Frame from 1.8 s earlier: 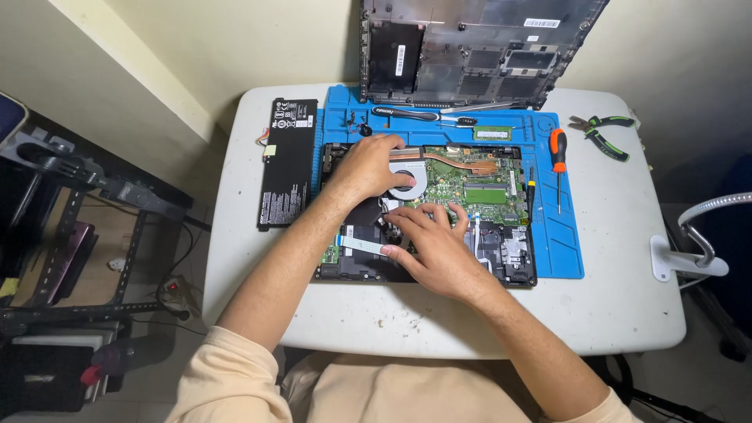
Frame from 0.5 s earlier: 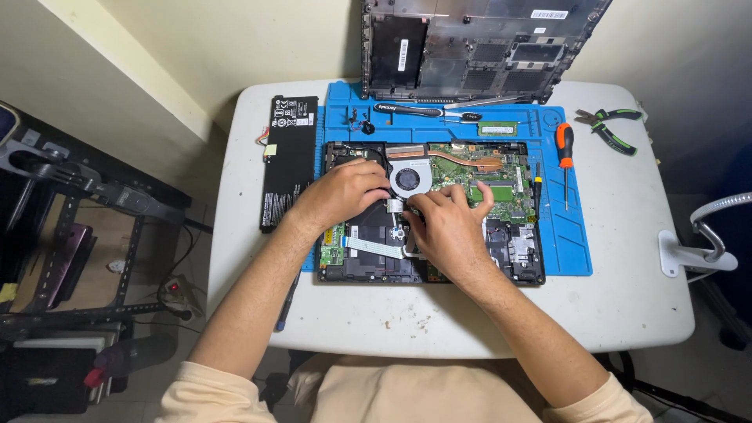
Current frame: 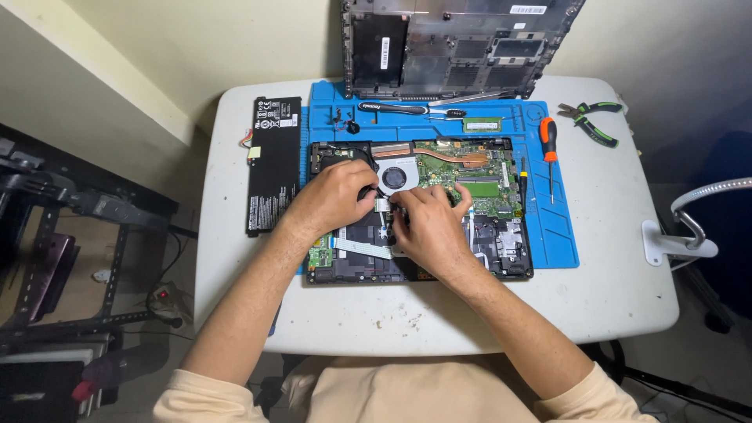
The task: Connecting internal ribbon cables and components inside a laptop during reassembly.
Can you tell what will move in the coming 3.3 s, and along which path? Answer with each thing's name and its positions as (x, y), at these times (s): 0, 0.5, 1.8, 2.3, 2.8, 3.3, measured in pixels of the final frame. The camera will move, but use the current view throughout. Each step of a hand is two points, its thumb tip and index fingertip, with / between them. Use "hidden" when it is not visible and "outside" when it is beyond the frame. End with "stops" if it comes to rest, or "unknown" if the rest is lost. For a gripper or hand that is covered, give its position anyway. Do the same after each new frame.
left hand: (376, 193)/(376, 187) (369, 192)/(376, 189) (404, 202)/(410, 157) (399, 201)/(403, 154) (401, 200)/(403, 152) (402, 197)/(412, 148)
right hand: (399, 216)/(395, 206) (393, 219)/(383, 204) (490, 163)/(487, 151) (489, 165)/(488, 153) (488, 165)/(488, 155) (478, 167)/(478, 162)

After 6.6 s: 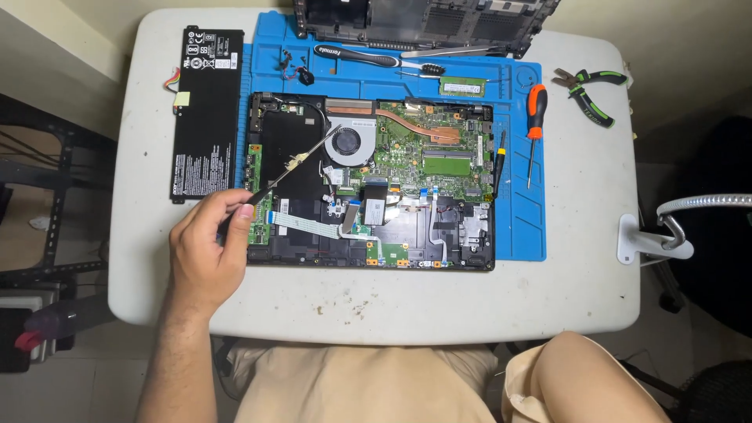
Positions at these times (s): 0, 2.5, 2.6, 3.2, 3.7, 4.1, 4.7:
black-handled screwdriver with taped shaft: (273, 184) (268, 185) (268, 186) (282, 191) (313, 157) (370, 92) (410, 82)
left hand: (242, 203)/(251, 198) (241, 203)/(253, 198) (240, 203)/(252, 198) (260, 211)/(264, 201) (280, 170)/(283, 160) (353, 87)/(343, 80) (388, 61)/(388, 80)

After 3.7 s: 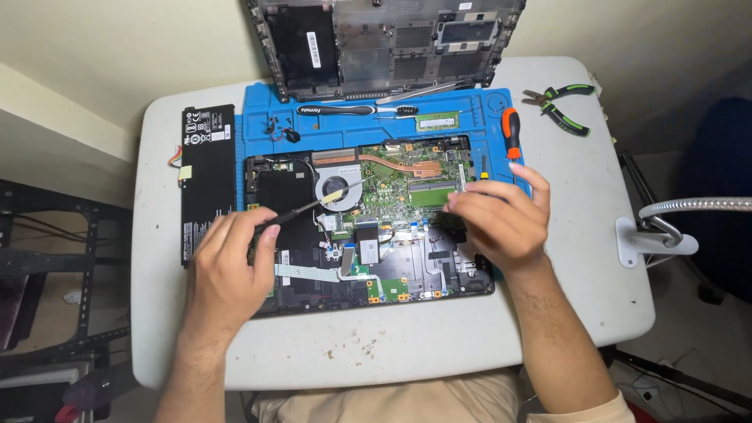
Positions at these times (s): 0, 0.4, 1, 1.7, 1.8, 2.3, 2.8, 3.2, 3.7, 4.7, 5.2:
black-handled screwdriver with taped shaft: (298, 210) (338, 149) (377, 131) (389, 138) (394, 138) (416, 140) (414, 143) (412, 139) (410, 139) (412, 141) (425, 127)
left hand: (269, 227)/(271, 217) (322, 146)/(312, 143) (354, 116)/(356, 133) (390, 123)/(386, 130) (408, 121)/(403, 131) (443, 98)/(429, 117) (429, 113)/(420, 110) (424, 112)/(408, 111) (424, 115)/(409, 98) (440, 101)/(428, 110) (416, 115)/(402, 104)
right hand: (455, 198)/(454, 203) (444, 187)/(449, 164) (414, 213)/(415, 167) (410, 210)/(417, 173) (411, 211)/(418, 174) (416, 215)/(416, 170) (415, 213)/(415, 169) (415, 215)/(414, 169) (410, 211)/(418, 175) (410, 213)/(417, 174) (446, 183)/(454, 160)

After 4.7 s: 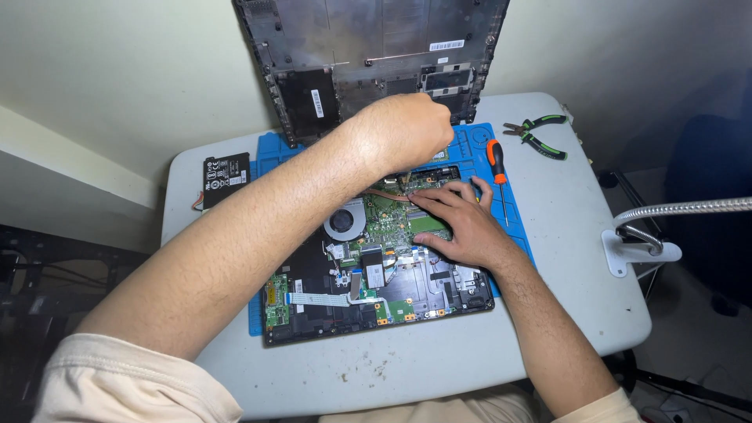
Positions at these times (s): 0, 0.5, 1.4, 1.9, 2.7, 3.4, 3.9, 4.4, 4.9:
black-handled screwdriver with taped shaft: (407, 174) (417, 162) (433, 167) (439, 170) (442, 167) (442, 165) (441, 166) (433, 166) (437, 174)
left hand: (428, 139)/(419, 147) (407, 152)/(395, 144) (437, 152)/(419, 142) (445, 142)/(440, 133) (461, 140)/(450, 140) (447, 131)/(446, 131) (452, 137)/(448, 127) (440, 139)/(420, 134) (449, 153)/(430, 141)
right hand: (410, 237)/(414, 202) (441, 209)/(446, 188) (438, 210)/(443, 188) (435, 216)/(442, 188) (435, 216)/(441, 187) (434, 217)/(441, 187) (434, 217)/(441, 186) (441, 211)/(439, 188) (469, 208)/(443, 201)

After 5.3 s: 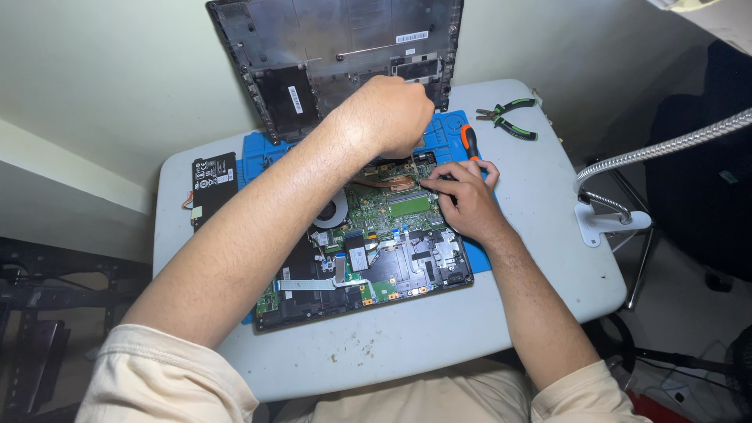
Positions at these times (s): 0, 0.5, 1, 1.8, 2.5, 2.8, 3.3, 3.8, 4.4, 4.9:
black-handled screwdriver with taped shaft: (411, 160) (412, 163) (419, 165) (421, 164) (420, 166) (419, 170) (421, 173) (423, 171) (389, 169) (379, 174)
left hand: (424, 138)/(407, 127) (421, 139)/(406, 130) (426, 133)/(417, 138) (428, 132)/(427, 140) (426, 138)/(421, 138) (430, 139)/(423, 139) (431, 140)/(424, 140) (444, 132)/(433, 141) (379, 145)/(373, 145) (374, 148)/(367, 146)
right hand: (445, 192)/(422, 187) (442, 193)/(420, 187) (441, 194)/(421, 188) (440, 194)/(422, 190) (439, 193)/(421, 189) (437, 192)/(421, 187) (437, 194)/(420, 188) (437, 194)/(422, 190) (422, 204)/(396, 189) (417, 208)/(385, 194)

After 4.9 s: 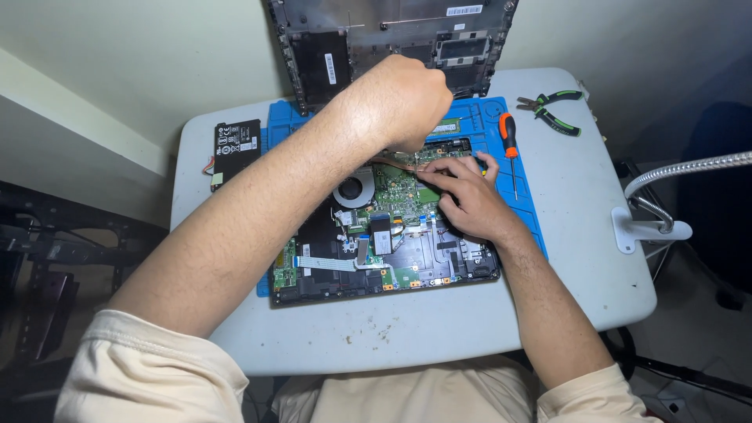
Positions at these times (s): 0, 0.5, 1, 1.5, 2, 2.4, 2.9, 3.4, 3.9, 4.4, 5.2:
black-handled screwdriver with taped shaft: (416, 155) (416, 154) (419, 150) (420, 153) (420, 153) (420, 156) (421, 157) (418, 157) (419, 160) (405, 148) (227, 232)
left hand: (414, 128)/(406, 125) (417, 124)/(411, 123) (426, 114)/(421, 130) (425, 129)/(433, 142) (429, 117)/(423, 130) (430, 120)/(423, 131) (430, 121)/(424, 132) (438, 116)/(423, 128) (431, 124)/(423, 135) (406, 136)/(390, 122) (225, 267)/(222, 255)

